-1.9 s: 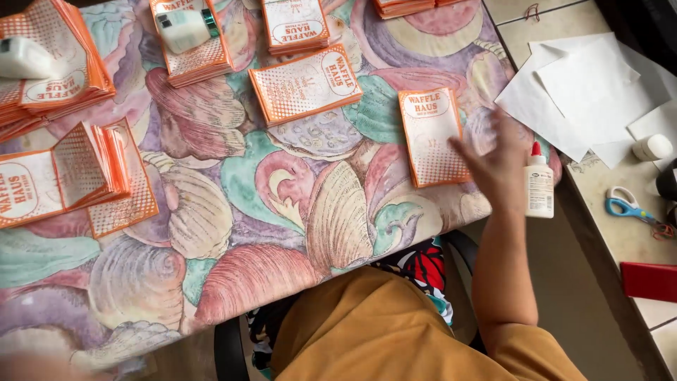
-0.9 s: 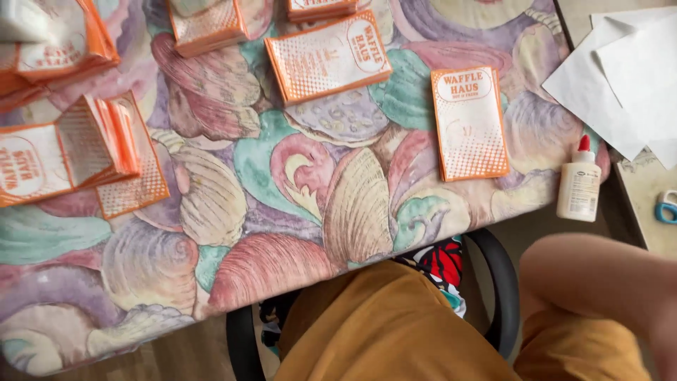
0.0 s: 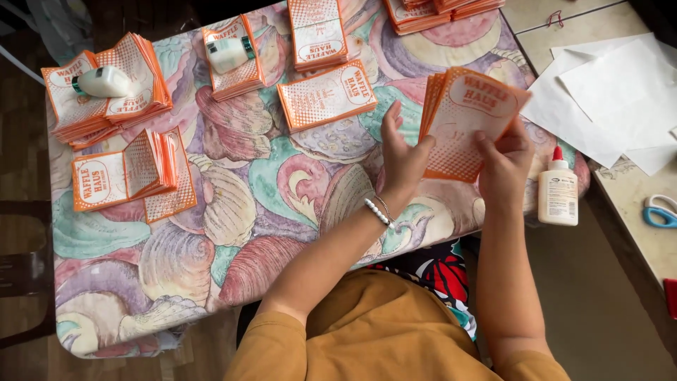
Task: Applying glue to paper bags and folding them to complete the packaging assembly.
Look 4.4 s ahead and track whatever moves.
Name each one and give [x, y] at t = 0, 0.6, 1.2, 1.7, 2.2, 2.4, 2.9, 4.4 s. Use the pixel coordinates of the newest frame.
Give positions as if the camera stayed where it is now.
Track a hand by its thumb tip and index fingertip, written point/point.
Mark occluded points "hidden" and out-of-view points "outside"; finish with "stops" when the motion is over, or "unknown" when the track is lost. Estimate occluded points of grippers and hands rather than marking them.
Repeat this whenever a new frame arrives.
stack of orange and white paper bags: [468, 125] [470, 146] [454, 149] [459, 149] [459, 149] [459, 149] [459, 149] [463, 167]
left hand: [430, 143]/[397, 102] [438, 162]/[440, 146] [317, 127]/[272, 64] [314, 138]/[272, 64] [317, 136]/[263, 62] [317, 137]/[258, 60] [317, 135]/[256, 58] [400, 127]/[383, 99]
right hand: [473, 132]/[492, 104] [471, 171]/[487, 153] [467, 146]/[495, 112] [305, 101]/[289, 72] [297, 89]/[286, 78] [300, 85]/[288, 69] [293, 77]/[288, 75] [454, 131]/[453, 122]

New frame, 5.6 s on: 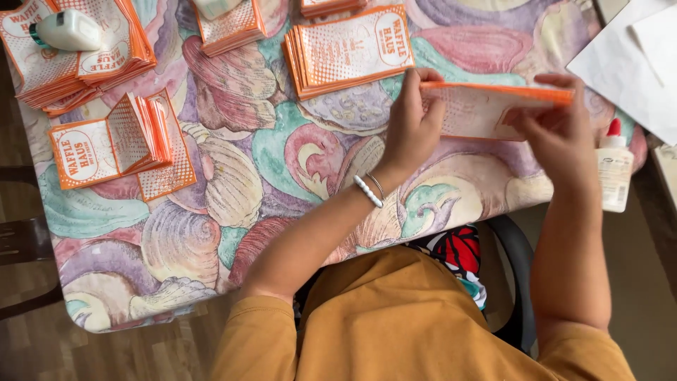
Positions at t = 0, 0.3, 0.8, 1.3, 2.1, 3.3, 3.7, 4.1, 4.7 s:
stack of orange and white paper bags: [493, 110] [495, 10] [488, 13] stops
orange and white Waffle Haus paper bag: hidden hidden hidden hidden [330, 56] [335, 136] [339, 179] [341, 184] [368, 170]
left hand: [434, 100]/[437, 86] [362, 71]/[313, 8] [332, 106]/[290, 5] [328, 100]/[285, 7] [299, 48]/[294, 47] [274, 138]/[274, 139] [296, 205]/[280, 184] [299, 209]/[288, 194] [347, 219]/[326, 150]
right hand: [518, 116]/[538, 84] [523, 11]/outside outside [334, 49]/[334, 21] [337, 32]/[337, 29] [357, 137]/[412, 37] [365, 195]/[400, 141] [366, 198]/[397, 147] [402, 164]/[418, 116]

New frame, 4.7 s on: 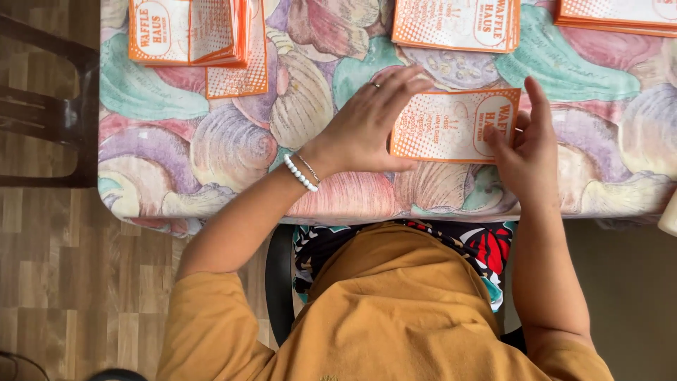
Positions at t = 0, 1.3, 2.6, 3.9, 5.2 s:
orange and white Waffle Haus paper bag: [455, 126] [326, 144] [316, 146] [317, 148] [309, 139]
orange and white Waffle Haus paper bag: hidden hidden hidden [416, 143] [384, 139]
orange and white Waffle Haus paper bag: hidden [424, 146] [415, 147] [502, 147] [455, 130]
orange and white Waffle Haus paper bag: hidden hidden [487, 140] [575, 120] [575, 120]
orange and white Waffle Haus paper bag: hidden hidden [546, 136] [616, 143] [616, 143]
left hand: [415, 171]/[429, 86] [298, 140]/[298, 144] [401, 197]/[414, 151] [335, 187]/[334, 136] [366, 200]/[381, 165]
right hand: [492, 129]/[530, 82] [438, 148]/[466, 97] [511, 143]/[544, 89] [514, 168]/[583, 110] [425, 173]/[450, 132]

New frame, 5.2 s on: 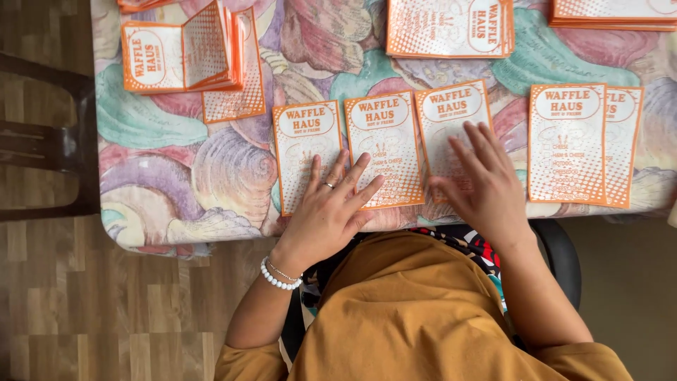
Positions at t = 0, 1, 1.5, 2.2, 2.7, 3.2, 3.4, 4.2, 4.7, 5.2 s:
orange and white Waffle Haus paper bag: [619, 146] [620, 125] [630, 121] [633, 143] [632, 133] [640, 149] [651, 108] outside stops
left hand: [372, 214]/[384, 179] [531, 222]/[534, 190] [564, 222]/[580, 194] [622, 152]/[607, 104] [631, 138]/[585, 76] [607, 147]/[574, 63] [550, 139]/[571, 62] [576, 197]/[592, 163] [569, 196]/[578, 175] [571, 201]/[587, 175]
right hand: [430, 182]/[451, 140] [650, 152]/[651, 119] [624, 149]/outside [659, 142]/[654, 150] [622, 178]/[663, 170] [672, 152]/outside outside outside outside outside

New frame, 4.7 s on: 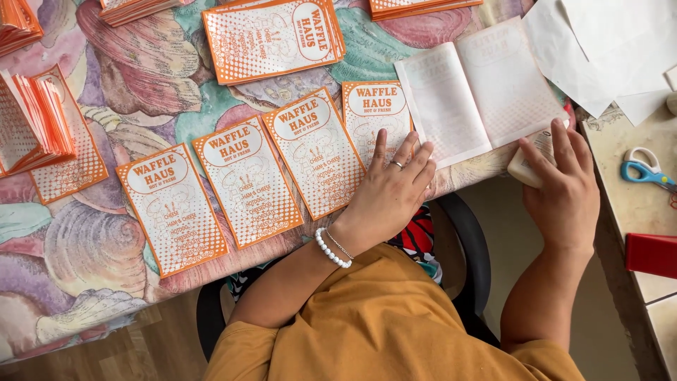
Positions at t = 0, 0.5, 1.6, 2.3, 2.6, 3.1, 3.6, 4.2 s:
white glue bottle with red tip: [535, 157] [648, 192] hidden [473, 144] [464, 148] [481, 147] [505, 145] [500, 147]
left hand: [428, 188]/[433, 165] [433, 192]/[441, 163] [426, 195]/[443, 171] [419, 196]/[444, 173] stops
right hand: [543, 168]/[524, 143] [663, 196]/[656, 203] [602, 170]/[611, 167] [496, 152]/[550, 155] [493, 152]/[540, 148] [514, 149]/[565, 158] [542, 146]/[589, 152] [529, 148]/[580, 157]

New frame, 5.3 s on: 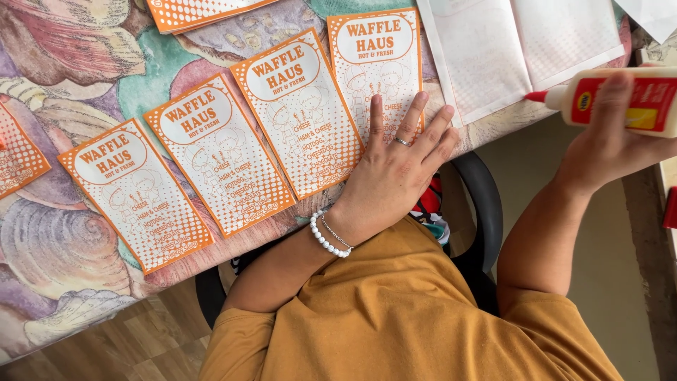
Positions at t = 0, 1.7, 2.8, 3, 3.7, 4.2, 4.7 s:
orange and white Waffle Haus paper bag: [518, 44] [515, 45] [523, 44] [516, 42] [491, 44] stops
white glue bottle with red tip: [616, 102] [579, 124] [663, 153] [649, 150] [549, 133] [552, 132] [563, 128]
left hand: [432, 163]/[459, 131] [469, 0]/[455, 4] [472, 31]/[459, 26] [448, 44]/outside [433, 144]/[435, 143] stops
right hand: [624, 77]/[673, 84] [568, 105]/[639, 113] outside [670, 134]/outside [524, 121]/[607, 113] [530, 118]/[613, 124] [543, 113]/[623, 121]

